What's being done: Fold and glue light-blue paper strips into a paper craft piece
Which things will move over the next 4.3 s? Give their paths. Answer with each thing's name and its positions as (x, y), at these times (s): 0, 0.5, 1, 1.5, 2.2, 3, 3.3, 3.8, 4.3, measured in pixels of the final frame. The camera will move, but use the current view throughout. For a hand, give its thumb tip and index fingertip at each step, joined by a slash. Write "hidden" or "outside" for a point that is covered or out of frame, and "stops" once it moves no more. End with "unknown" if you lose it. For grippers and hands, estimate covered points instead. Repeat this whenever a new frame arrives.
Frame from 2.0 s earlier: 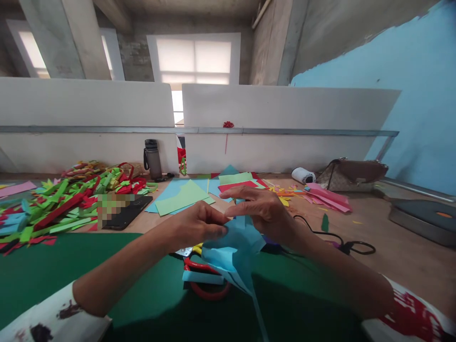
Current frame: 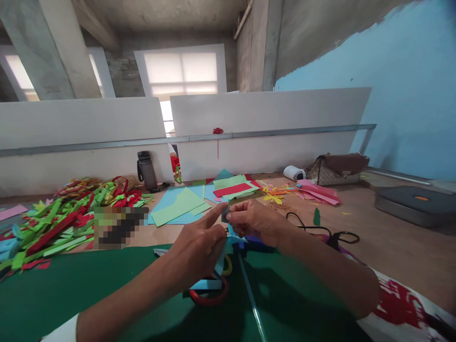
left hand: (222, 236)/(221, 249) (214, 227)/(218, 236) (220, 229)/(223, 239) (220, 232)/(225, 240) (224, 232)/(230, 238) (227, 232)/(227, 235) (227, 231)/(227, 234) (226, 234)/(225, 237) (223, 229)/(224, 236)
right hand: (224, 219)/(234, 221) (233, 220)/(237, 225) (232, 219)/(233, 223) (230, 222)/(234, 226) (231, 222)/(233, 227) (230, 224)/(230, 212) (231, 223)/(228, 210) (232, 225)/(226, 208) (235, 224)/(228, 203)

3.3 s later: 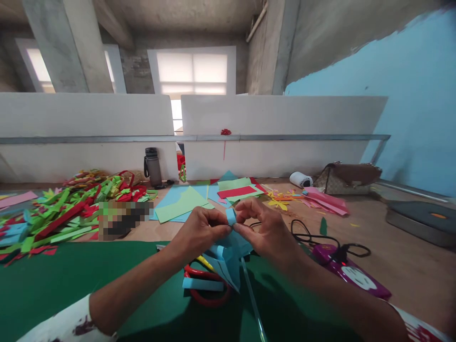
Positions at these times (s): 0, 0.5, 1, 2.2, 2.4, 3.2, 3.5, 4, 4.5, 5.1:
light-blue paper craft with strip handle: (229, 252) (229, 250) (231, 244) (239, 247) (240, 249) (238, 250) (237, 250) (239, 249) (237, 251) (236, 253)
left hand: (234, 232)/(233, 236) (233, 236)/(232, 239) (229, 231)/(230, 238) (225, 222)/(224, 221) (226, 221)/(232, 216) (229, 225)/(239, 223) (230, 226)/(236, 231) (228, 225)/(232, 233) (227, 230)/(228, 240) (227, 227)/(227, 238)
right hand: (238, 225)/(236, 212) (239, 227)/(234, 209) (242, 227)/(236, 205) (237, 221)/(235, 227) (238, 222)/(234, 227) (237, 224)/(233, 230) stops

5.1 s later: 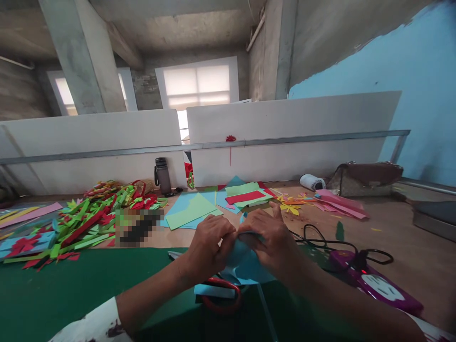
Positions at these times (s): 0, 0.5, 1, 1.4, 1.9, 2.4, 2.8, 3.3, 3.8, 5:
light-blue paper craft with strip handle: (244, 258) (240, 250) (229, 251) (235, 255) (234, 258) (234, 255) (235, 255) (227, 242) (217, 227) (231, 251)
left hand: (234, 233)/(235, 243) (235, 226)/(233, 227) (224, 225)/(220, 225) (226, 232)/(224, 228) (226, 231)/(225, 233) (225, 228)/(226, 234) (226, 229)/(227, 232) (217, 222)/(214, 228) (199, 213)/(196, 219) (234, 227)/(232, 230)
right hand: (243, 231)/(240, 239) (237, 224)/(238, 229) (225, 223)/(226, 230) (229, 226)/(230, 232) (229, 229)/(230, 235) (230, 229)/(231, 236) (231, 228)/(232, 235) (232, 208)/(229, 206) (240, 217)/(239, 215) (239, 225)/(234, 224)

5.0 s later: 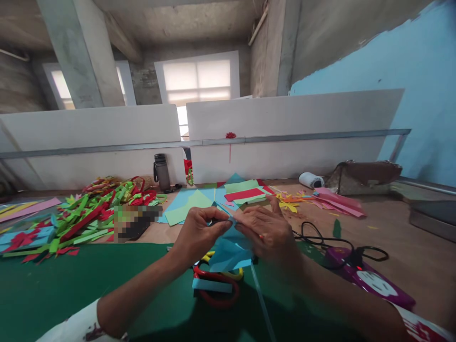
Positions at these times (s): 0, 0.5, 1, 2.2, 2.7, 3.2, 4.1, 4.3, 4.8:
light-blue paper craft with strip handle: (229, 247) (229, 249) (230, 248) (229, 260) (230, 254) (224, 245) (227, 251) (226, 246) (225, 219)
left hand: (233, 223)/(232, 227) (231, 225)/(232, 229) (230, 225)/(233, 230) (228, 225)/(232, 233) (226, 217)/(230, 226) (224, 215)/(227, 223) (222, 220)/(229, 227) (220, 208)/(225, 212) (196, 212)/(195, 207)
right hand: (239, 222)/(234, 221) (240, 223)/(232, 223) (240, 222)/(238, 229) (236, 228)/(236, 235) (234, 221)/(234, 228) (232, 218)/(231, 226) (236, 223)/(233, 230) (235, 219)/(234, 226) (247, 200)/(244, 203)

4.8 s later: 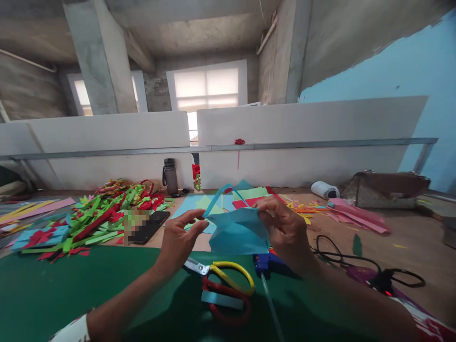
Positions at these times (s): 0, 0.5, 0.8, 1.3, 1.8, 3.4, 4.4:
light-blue paper craft with strip handle: (237, 230) (233, 240) (231, 245) (230, 240) (235, 248) (234, 251) (229, 266)
left hand: (206, 220)/(205, 214) (211, 229)/(214, 232) (214, 232)/(214, 238) (216, 230)/(212, 233) (221, 245)/(219, 262) (230, 250)/(238, 257) (222, 279)/(217, 299)
right hand: (261, 211)/(258, 214) (248, 222)/(245, 223) (244, 226)/(242, 227) (246, 224)/(247, 230) (250, 232)/(252, 238) (233, 283)/(236, 295) (239, 293)/(244, 301)

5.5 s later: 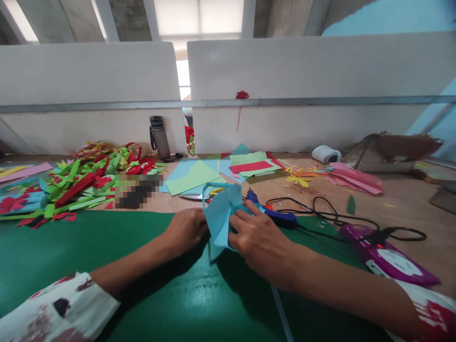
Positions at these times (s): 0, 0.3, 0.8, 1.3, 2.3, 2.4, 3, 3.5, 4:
light-blue paper craft with strip handle: (223, 215) (252, 170) (279, 151) (273, 164) (248, 205) (246, 205) (248, 220) (250, 223) (251, 223)
scissors with red and yellow handles: (205, 199) (216, 199) stops
blue glue gun with glue stick: (271, 213) (271, 213) (286, 218) (280, 203) (272, 185) stops
left hand: (216, 230)/(218, 234) (249, 230)/(247, 233) (274, 219)/(279, 215) (297, 207)/(289, 206) (215, 216)/(213, 225) (215, 216)/(215, 225) (223, 242)/(230, 247) (224, 248)/(233, 250) (229, 246)/(230, 255)
right hand: (237, 235)/(229, 240) (257, 192)/(256, 200) (272, 177)/(274, 184) (274, 192)/(270, 197) (258, 228)/(254, 236) (258, 229)/(253, 238) (252, 250)/(259, 255) (264, 251)/(267, 263) (257, 246)/(263, 258)

